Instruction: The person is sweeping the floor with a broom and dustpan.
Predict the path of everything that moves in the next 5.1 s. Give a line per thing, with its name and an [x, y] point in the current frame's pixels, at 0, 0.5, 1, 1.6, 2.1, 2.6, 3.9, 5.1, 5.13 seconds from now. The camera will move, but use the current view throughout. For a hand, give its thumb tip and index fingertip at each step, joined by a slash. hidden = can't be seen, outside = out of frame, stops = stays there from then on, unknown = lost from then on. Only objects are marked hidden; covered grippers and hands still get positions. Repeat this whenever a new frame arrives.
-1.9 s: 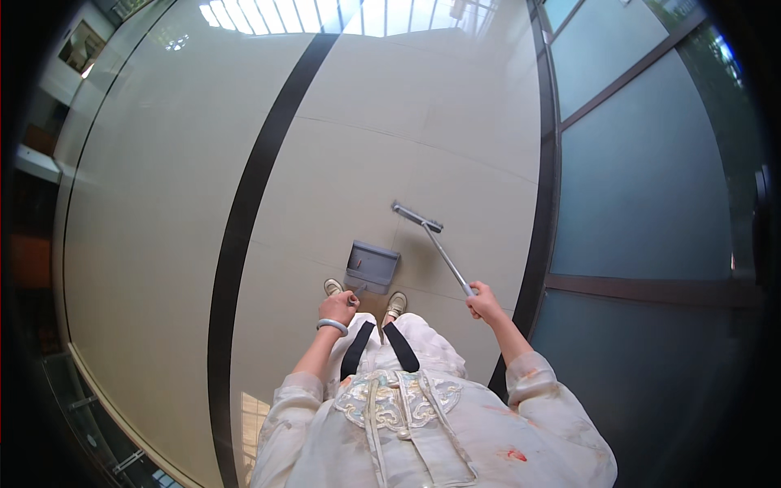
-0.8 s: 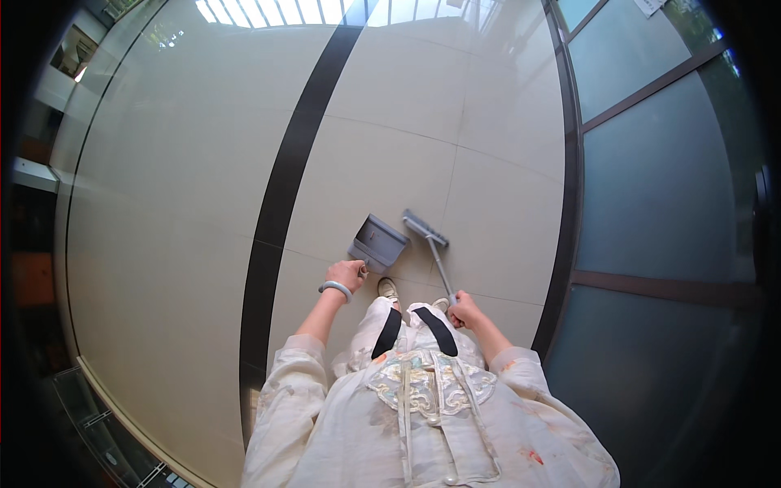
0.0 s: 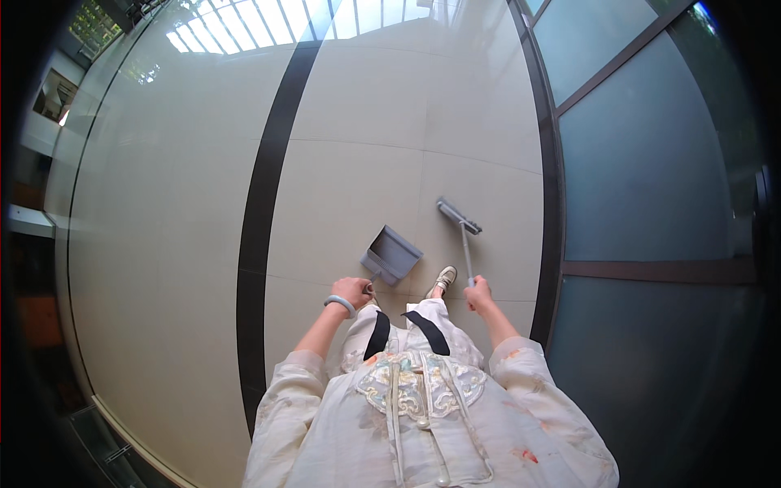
gray long-handled broom: [463, 223] [485, 227] [509, 222] [525, 209] [476, 232] [500, 179] [476, 173] [548, 140] [547, 140]
gray long-handled dustpan: [392, 255] [428, 248] [463, 236] [465, 235] [453, 231] [413, 188] [437, 171] [478, 142] [476, 139]
left hand: [372, 296]/[368, 292] [404, 284]/[399, 282] [441, 268]/[436, 267] [437, 269]/[437, 266] [437, 258]/[437, 255] [405, 219]/[406, 216] [440, 204]/[436, 201] [471, 167]/[469, 165] [471, 166]/[469, 164]
right hand: [468, 292]/[471, 282] [522, 304]/[521, 291] [517, 286]/[518, 278] [531, 278]/[531, 268] [529, 312]/[528, 299] [496, 248]/[498, 236] [554, 250]/[549, 241] [552, 194]/[551, 191] [547, 195]/[546, 191]

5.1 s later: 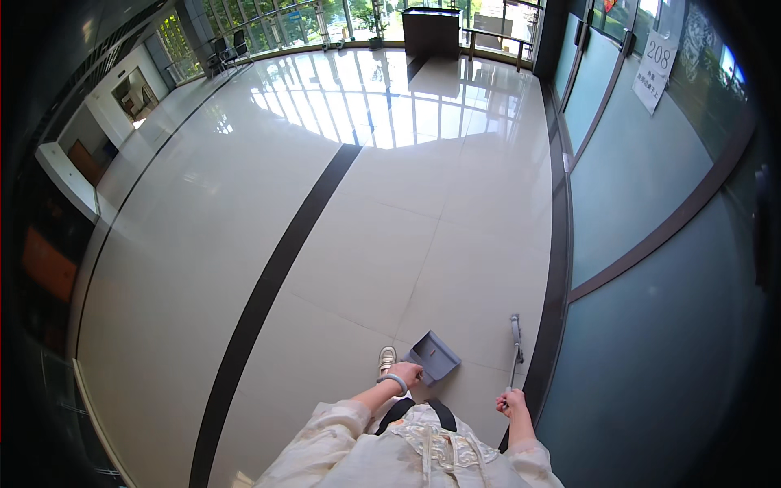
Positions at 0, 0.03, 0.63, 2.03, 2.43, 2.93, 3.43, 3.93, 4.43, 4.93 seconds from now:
gray long-handled broom: [517, 345] [517, 345] [457, 321] [390, 307] [468, 282] [446, 279] [532, 245] [505, 257] [527, 289] [505, 248]
gray long-handled dustpan: [432, 359] [432, 356] [406, 325] [374, 307] [392, 298] [423, 284] [463, 263] [463, 264] [470, 284] [468, 284]
left hand: [417, 380]/[419, 376] [417, 379]/[419, 375] [393, 346]/[396, 342] [358, 323]/[358, 322] [368, 320]/[365, 318] [395, 303]/[393, 301] [423, 288]/[418, 287] [422, 283]/[419, 282] [425, 296]/[423, 295] [422, 299]/[421, 300]
right hand: [502, 396]/[505, 392] [497, 397]/[500, 392] [482, 394]/[487, 386] [442, 364]/[444, 355] [457, 341]/[465, 334] [501, 347]/[500, 339] [520, 305]/[523, 300] [545, 354]/[545, 345] [511, 354]/[514, 349] [524, 332]/[524, 323]

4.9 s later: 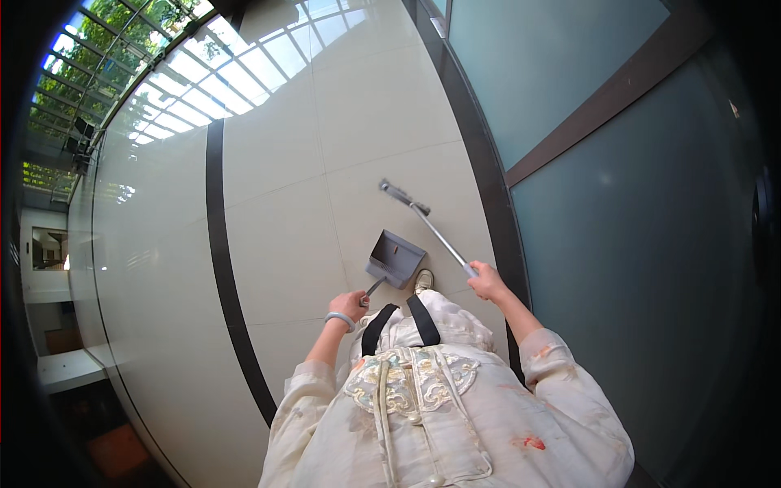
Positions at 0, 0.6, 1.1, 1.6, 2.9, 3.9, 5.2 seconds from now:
gray long-handled broom: [411, 205] [389, 240] [428, 192] [415, 209] [373, 190] [322, 121] [269, 238]
gray long-handled dustpan: [395, 260] [381, 259] [350, 252] [363, 249] [314, 259] [301, 210] [244, 269]
left hand: [364, 303]/[363, 301] [367, 304]/[367, 301] [340, 297]/[343, 292] [368, 285]/[369, 280] [321, 300]/[321, 300] [316, 261]/[317, 261] [258, 261]/[262, 258]
right hand: [471, 284]/[468, 269] [470, 299]/[466, 285] [463, 262]/[464, 250] [470, 276]/[466, 263] [458, 230]/[453, 212] [412, 136]/[404, 131] [346, 177]/[342, 172]

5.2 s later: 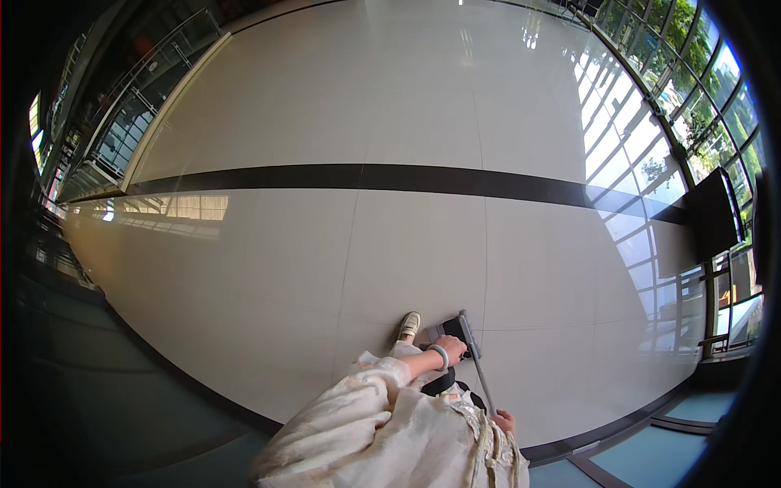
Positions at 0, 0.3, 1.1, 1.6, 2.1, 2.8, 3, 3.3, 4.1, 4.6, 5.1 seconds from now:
gray long-handled broom: [471, 343] [515, 319] [495, 275] [444, 282] [505, 262] [509, 258] [491, 269] [483, 269] [550, 289] [604, 325] [555, 288]
gray long-handled dustpan: [454, 337] [442, 306] [436, 272] [439, 273] [442, 276] [448, 277] [456, 277] [465, 278] [536, 285] [540, 289] [533, 271]
left hand: [457, 356]/[459, 355] [446, 329]/[448, 327] [426, 292]/[428, 292] [426, 294]/[427, 294] [427, 297]/[427, 297] [429, 301]/[429, 301] [428, 301]/[428, 301] [429, 296]/[426, 296] [505, 293]/[504, 292] [502, 292]/[503, 292] [507, 277]/[505, 277]
right hand: [492, 418]/[497, 409] [509, 391]/[515, 384] [488, 341]/[497, 335] [476, 356]/[479, 348] [476, 328]/[483, 322] [490, 325]/[496, 319] [480, 333]/[489, 322] [532, 340]/[529, 335] [560, 357]/[560, 353] [567, 358]/[570, 356] [556, 362]/[557, 360]

